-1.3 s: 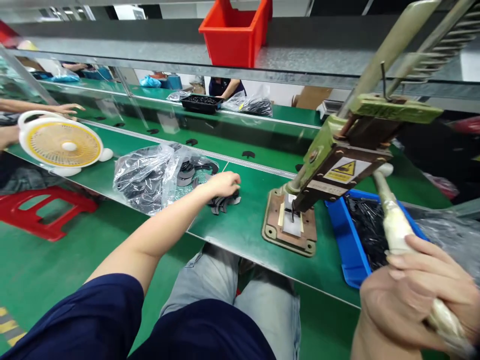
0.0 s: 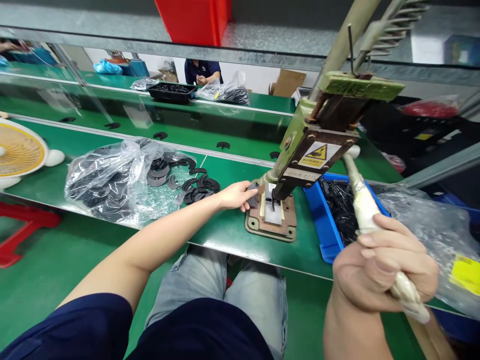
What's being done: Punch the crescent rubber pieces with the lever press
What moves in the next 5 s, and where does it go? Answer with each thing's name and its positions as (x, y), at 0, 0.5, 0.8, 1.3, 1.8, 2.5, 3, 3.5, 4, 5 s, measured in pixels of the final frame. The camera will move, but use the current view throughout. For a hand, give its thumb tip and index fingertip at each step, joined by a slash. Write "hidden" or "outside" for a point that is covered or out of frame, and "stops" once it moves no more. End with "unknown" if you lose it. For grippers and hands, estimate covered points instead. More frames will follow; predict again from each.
tape-wrapped press lever: (370, 220) (370, 218) (372, 221) (416, 194) outside stops
dark crescent rubber piece: (253, 195) (263, 194) (262, 196) stops
left hand: (260, 192)/(254, 195) (272, 197)/(261, 196) (271, 199)/(260, 197) (272, 198)/(266, 199) (234, 163)/(230, 170) (227, 155)/(220, 156) (226, 156)/(213, 148) (225, 159)/(207, 146) (224, 158)/(206, 146) (221, 158)/(210, 149)

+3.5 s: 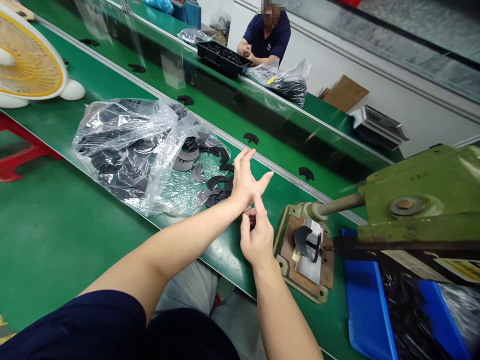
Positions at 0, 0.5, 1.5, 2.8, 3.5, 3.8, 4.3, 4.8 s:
dark crescent rubber piece: (312, 245) (312, 245) (312, 245) (312, 245) (312, 245) (312, 245) (312, 245) (307, 275)
dark crescent rubber piece: (301, 239) (301, 239) (301, 239) (301, 239) (301, 239) (301, 239) (301, 243) (299, 272)
thin black plastic strip: (317, 249) (317, 249) (317, 249) (317, 249) (317, 249) (317, 249) (317, 249) (317, 284)
left hand: (274, 174)/(258, 150) (274, 174)/(257, 150) (270, 172)/(260, 154) (287, 192)/(276, 166) (293, 202)/(280, 211) (293, 207)/(279, 212) (305, 240)/(294, 228) (320, 277)/(294, 260)
right hand: (248, 218)/(258, 193) (247, 217)/(257, 193) (250, 217)/(261, 194) (244, 219)/(261, 195) (256, 220)/(258, 202) (252, 235)/(258, 213) (308, 356)/(314, 347) (327, 334)/(345, 310)

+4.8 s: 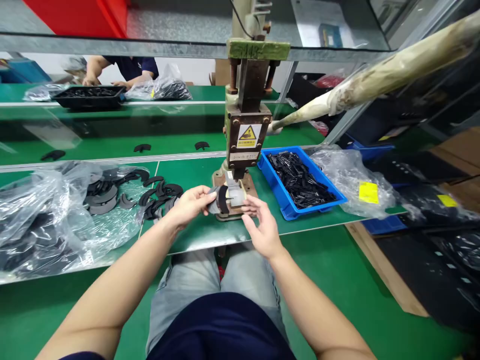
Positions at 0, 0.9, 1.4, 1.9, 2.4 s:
dark crescent rubber piece: (223, 199) (214, 236) (215, 229) (220, 232) (217, 221)
dark crescent rubber piece: (214, 201) (207, 232) (209, 228) (214, 232) (210, 223)
thin black plastic strip: (227, 199) (226, 232) (226, 231) (229, 236) (230, 226)
left hand: (219, 194)/(213, 198) (215, 227)/(216, 228) (206, 223)/(202, 221) (217, 226)/(206, 238) (225, 246)/(227, 239)
right hand: (243, 218)/(246, 199) (222, 235)/(219, 228) (222, 233)/(220, 228) (224, 237)/(222, 233) (229, 232)/(227, 228)

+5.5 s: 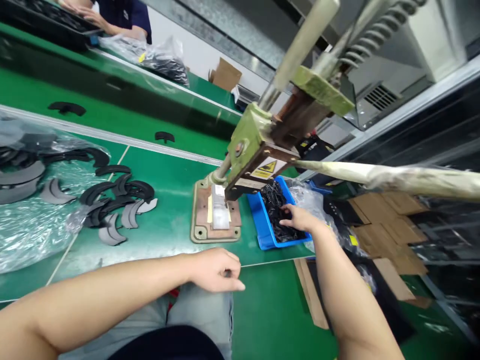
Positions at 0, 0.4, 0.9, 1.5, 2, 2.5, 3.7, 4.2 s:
tape-wrapped press lever: (390, 178) (390, 178) (390, 178) (390, 178) (390, 178) (390, 178) (435, 188) (312, 234)
thin black plastic strip: hidden (281, 207) (278, 209) (218, 243) (215, 250) (217, 251) (217, 199) (220, 201)
left hand: (242, 293)/(229, 284) (244, 280)/(229, 276) (246, 279)/(231, 275) (219, 257)/(219, 243) (214, 258)/(217, 250) (213, 261)/(214, 248) (211, 204)/(217, 202) (215, 205)/(220, 205)

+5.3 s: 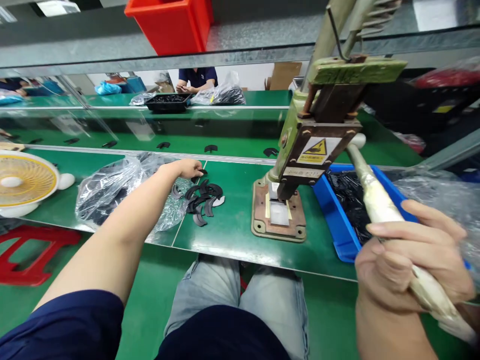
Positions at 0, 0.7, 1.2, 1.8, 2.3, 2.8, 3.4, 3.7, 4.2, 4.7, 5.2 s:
tape-wrapped press lever: (386, 215) (388, 218) (386, 216) (381, 212) (380, 212) (379, 211) (382, 212) (381, 215) (382, 215) (382, 213) outside
thin black plastic strip: (279, 201) (279, 201) (279, 201) (279, 201) (279, 201) (279, 201) (279, 201) (279, 201) (279, 201) (279, 201) (268, 208)
dark crescent rubber piece: (201, 172) (269, 200) (270, 202) (269, 193) (269, 202) (274, 201) (274, 201) (274, 201) (274, 201) (274, 201) (263, 207)
dark crescent rubber piece: hidden hidden hidden hidden hidden (199, 176) (207, 173) (251, 189) (265, 199) (265, 199) (254, 205)
left hand: (201, 175)/(198, 174) (281, 199)/(271, 198) (276, 199)/(273, 200) (278, 193)/(274, 194) (280, 194)/(275, 199) (209, 183)/(207, 177) (215, 182)/(208, 178) (256, 192)/(247, 195) (273, 197)/(265, 200) (274, 197)/(267, 201) (265, 201)/(254, 207)
right hand: (389, 249)/(375, 251) (395, 255)/(377, 254) (388, 252)/(377, 254) (395, 250)/(382, 256) (396, 254)/(384, 259) (392, 254)/(386, 257) (390, 254)/(384, 259) (392, 253)/(384, 258) (393, 253)/(384, 258) (407, 248)/(400, 250) (334, 209)/(354, 189)

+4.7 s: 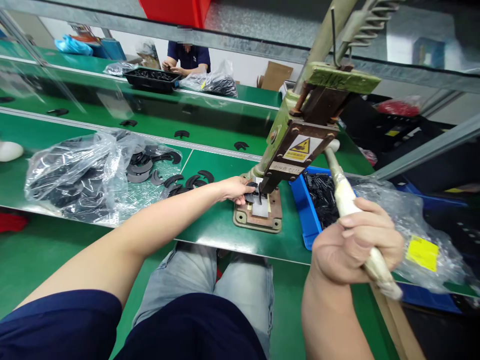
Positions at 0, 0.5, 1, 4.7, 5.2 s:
tape-wrapped press lever: (349, 205) (445, 131) stops
thin black plastic strip: (260, 197) (253, 199) (260, 228) hidden hidden
dark crescent rubber piece: (258, 194) (249, 198) (255, 226) hidden hidden
dark crescent rubber piece: (251, 191) (241, 196) (242, 222) hidden hidden
thin black plastic strip: hidden hidden hidden (331, 203) (264, 245)
left hand: (258, 190)/(252, 193) (251, 192)/(240, 197) (255, 219)/(243, 223) (295, 312)/(306, 298) (255, 251)/(259, 244)
right hand: (363, 232)/(357, 235) (312, 201)/(329, 185) (249, 225)/(249, 225) (338, 209)/(339, 205) (269, 248)/(277, 235)

